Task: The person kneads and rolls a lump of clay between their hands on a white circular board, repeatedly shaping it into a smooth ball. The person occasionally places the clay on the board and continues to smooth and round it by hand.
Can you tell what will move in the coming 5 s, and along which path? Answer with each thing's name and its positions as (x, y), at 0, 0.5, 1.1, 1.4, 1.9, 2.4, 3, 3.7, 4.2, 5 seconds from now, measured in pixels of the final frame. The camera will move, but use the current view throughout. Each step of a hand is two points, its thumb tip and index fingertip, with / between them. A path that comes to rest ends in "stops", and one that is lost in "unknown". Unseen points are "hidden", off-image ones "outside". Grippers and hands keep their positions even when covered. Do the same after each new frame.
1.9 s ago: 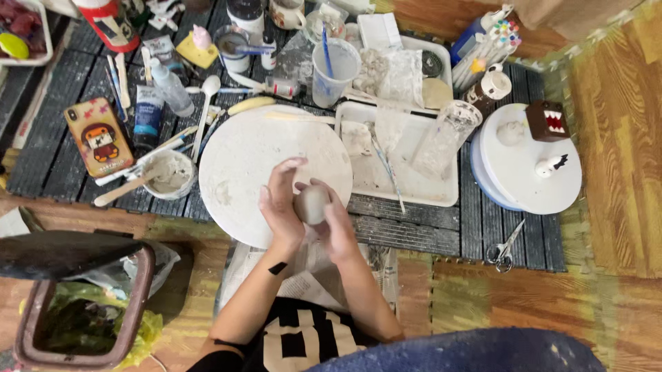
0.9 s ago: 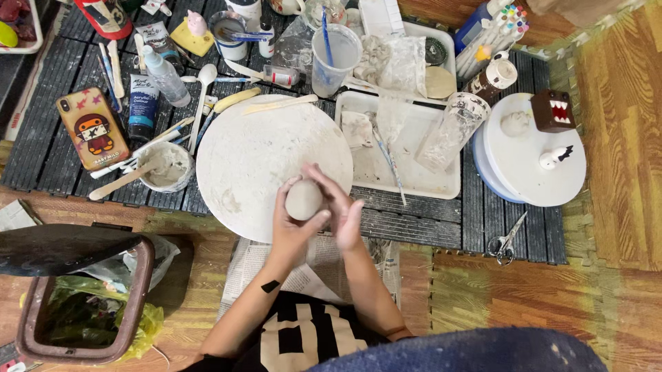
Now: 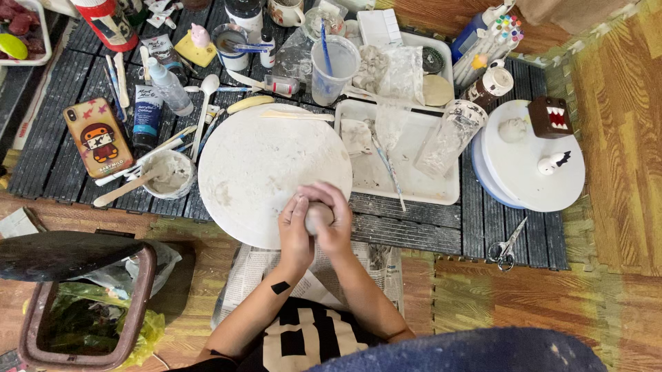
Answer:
grey clay ball: (319, 217) (320, 225) (301, 224) (311, 214) (308, 214) (323, 218) (326, 223) (328, 210) (323, 198) (327, 214)
left hand: (303, 196)/(315, 190) (313, 213)/(324, 209) (276, 204)/(287, 172) (288, 192)/(293, 167) (287, 198)/(300, 178) (300, 201)/(321, 194) (307, 209)/(328, 200) (308, 196)/(334, 195) (293, 205)/(294, 166) (314, 220)/(328, 197)
right hand: (313, 204)/(316, 182) (343, 190)/(324, 171) (314, 212)/(291, 195) (366, 193)/(319, 166) (320, 192)/(301, 192) (343, 181)/(309, 184) (359, 177)/(311, 180) (406, 207)/(384, 176) (330, 200)/(329, 171) (351, 181)/(327, 187)

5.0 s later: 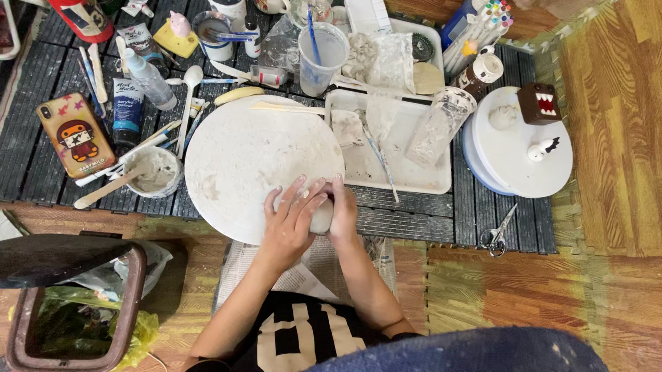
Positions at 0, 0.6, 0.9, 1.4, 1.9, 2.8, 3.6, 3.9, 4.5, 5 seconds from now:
grey clay ball: (319, 214) (318, 214) (315, 215) (286, 214) (292, 218) (305, 195) (296, 212) (283, 201) (274, 172) (272, 175)
left hand: (306, 220)/(319, 197) (310, 212)/(318, 196) (303, 216)/(316, 191) (256, 190)/(293, 178) (271, 204)/(288, 177) (308, 228)/(289, 184) (297, 240)/(271, 207) (280, 224)/(272, 189) (266, 177)/(259, 146) (283, 198)/(245, 155)
right hand: (342, 180)/(318, 186) (338, 199)/(310, 199) (328, 190)/(308, 197) (344, 217)/(344, 166) (296, 218)/(297, 162) (340, 191)/(339, 168) (298, 232)/(319, 187) (283, 222)/(290, 176) (283, 168)/(282, 137) (276, 160)/(268, 133)

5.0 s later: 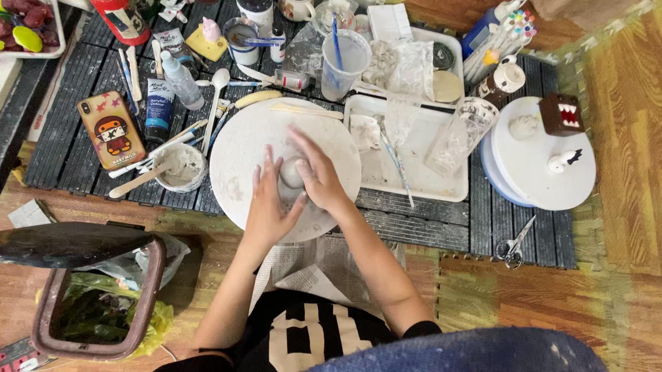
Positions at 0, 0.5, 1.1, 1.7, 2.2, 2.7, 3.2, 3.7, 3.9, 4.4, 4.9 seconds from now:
grey clay ball: (294, 173) (289, 175) (286, 185) (294, 182) (289, 176) (300, 172) (300, 175) (300, 171) (303, 167) (298, 170) (303, 171)
left hand: (304, 196)/(269, 152) (296, 201)/(264, 161) (289, 197)/(264, 165) (264, 194)/(258, 163) (274, 188)/(260, 158) (302, 199)/(290, 157) (306, 204)/(297, 162) (290, 165)/(277, 131) (302, 127)/(305, 101) (288, 136)/(296, 121) (313, 195)/(292, 146)
right hand: (298, 158)/(292, 131) (279, 167)/(288, 126) (272, 171)/(275, 166) (290, 167)/(284, 148) (288, 158)/(281, 163) (311, 150)/(293, 155) (311, 155)/(291, 146) (313, 148)/(291, 145) (311, 151)/(296, 147) (309, 144)/(292, 156) (307, 149)/(298, 139)

